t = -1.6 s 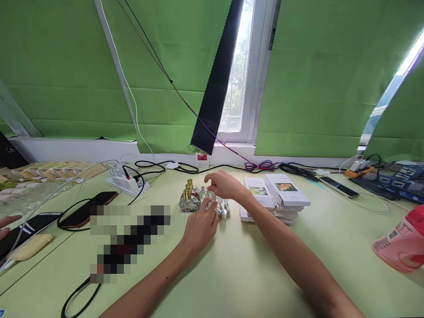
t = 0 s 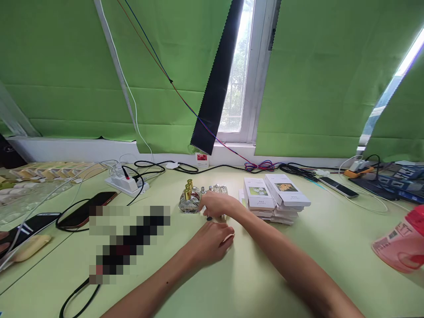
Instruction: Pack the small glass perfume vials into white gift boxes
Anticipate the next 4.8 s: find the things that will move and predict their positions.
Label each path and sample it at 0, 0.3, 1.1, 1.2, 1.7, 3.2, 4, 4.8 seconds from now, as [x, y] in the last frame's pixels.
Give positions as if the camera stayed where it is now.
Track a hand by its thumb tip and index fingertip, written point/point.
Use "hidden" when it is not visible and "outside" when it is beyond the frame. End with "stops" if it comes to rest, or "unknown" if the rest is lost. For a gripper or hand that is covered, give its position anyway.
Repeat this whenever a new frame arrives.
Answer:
left hand: [229, 237]/[224, 245] [229, 236]/[224, 246] [229, 236]/[224, 246] [229, 236]/[224, 246] [229, 236]/[224, 246] [229, 237]/[227, 246] [223, 227]/[221, 238] [214, 207]/[210, 208]
right hand: [207, 214]/[199, 213] [208, 215]/[199, 215] [206, 215]/[198, 216] [207, 216]/[198, 217] [206, 218]/[197, 217] [208, 215]/[205, 222] [207, 203]/[205, 207] [212, 195]/[209, 198]

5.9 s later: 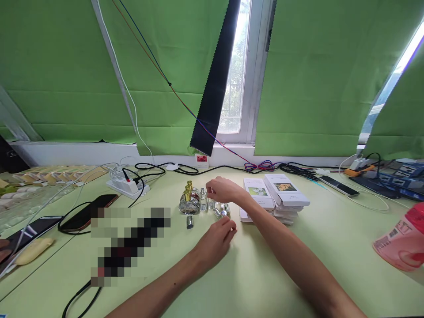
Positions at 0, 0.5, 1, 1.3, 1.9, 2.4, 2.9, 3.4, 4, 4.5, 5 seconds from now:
silver vial cap: [189, 222] [189, 222] [189, 222] hidden hidden hidden hidden [213, 211] [211, 214] [208, 214] hidden
silver vial cap: hidden [210, 202] [213, 196] [214, 193] [217, 186] stops
left hand: [233, 228]/[234, 236] [215, 205]/[209, 201] [211, 207]/[211, 203] [212, 206]/[211, 202] [188, 227]/[189, 219] [174, 229]/[179, 224] [197, 224]/[197, 232] [209, 214]/[212, 217] [208, 217]/[213, 218] [209, 216]/[213, 213] [210, 213]/[212, 214]
right hand: [210, 195]/[211, 196] [212, 203]/[211, 202] [209, 211]/[209, 207] [213, 207]/[210, 205] [218, 183]/[214, 186] [219, 181]/[216, 186] [219, 182]/[215, 185] [220, 181]/[214, 184] [219, 183]/[214, 187] stops

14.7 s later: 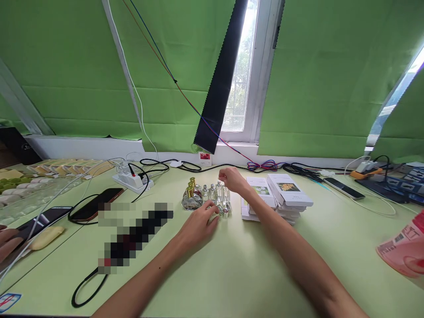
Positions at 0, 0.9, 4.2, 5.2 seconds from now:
right hand: [221, 178]/[219, 181] [228, 204]/[225, 207] unknown

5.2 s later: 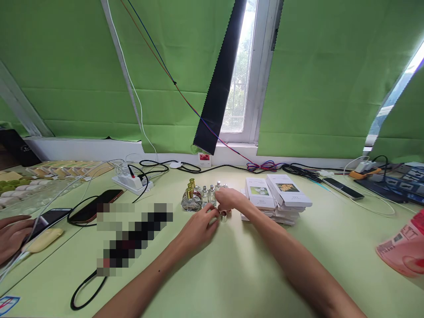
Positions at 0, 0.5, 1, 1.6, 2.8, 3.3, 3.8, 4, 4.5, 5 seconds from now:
right hand: [225, 210]/[224, 211] [228, 182]/[231, 187] [229, 181]/[232, 188] [227, 183]/[230, 188] [227, 186]/[224, 183] [227, 185]/[226, 186] [229, 185]/[228, 188] [232, 184]/[228, 189] [234, 186]/[229, 191] [236, 185]/[231, 192]

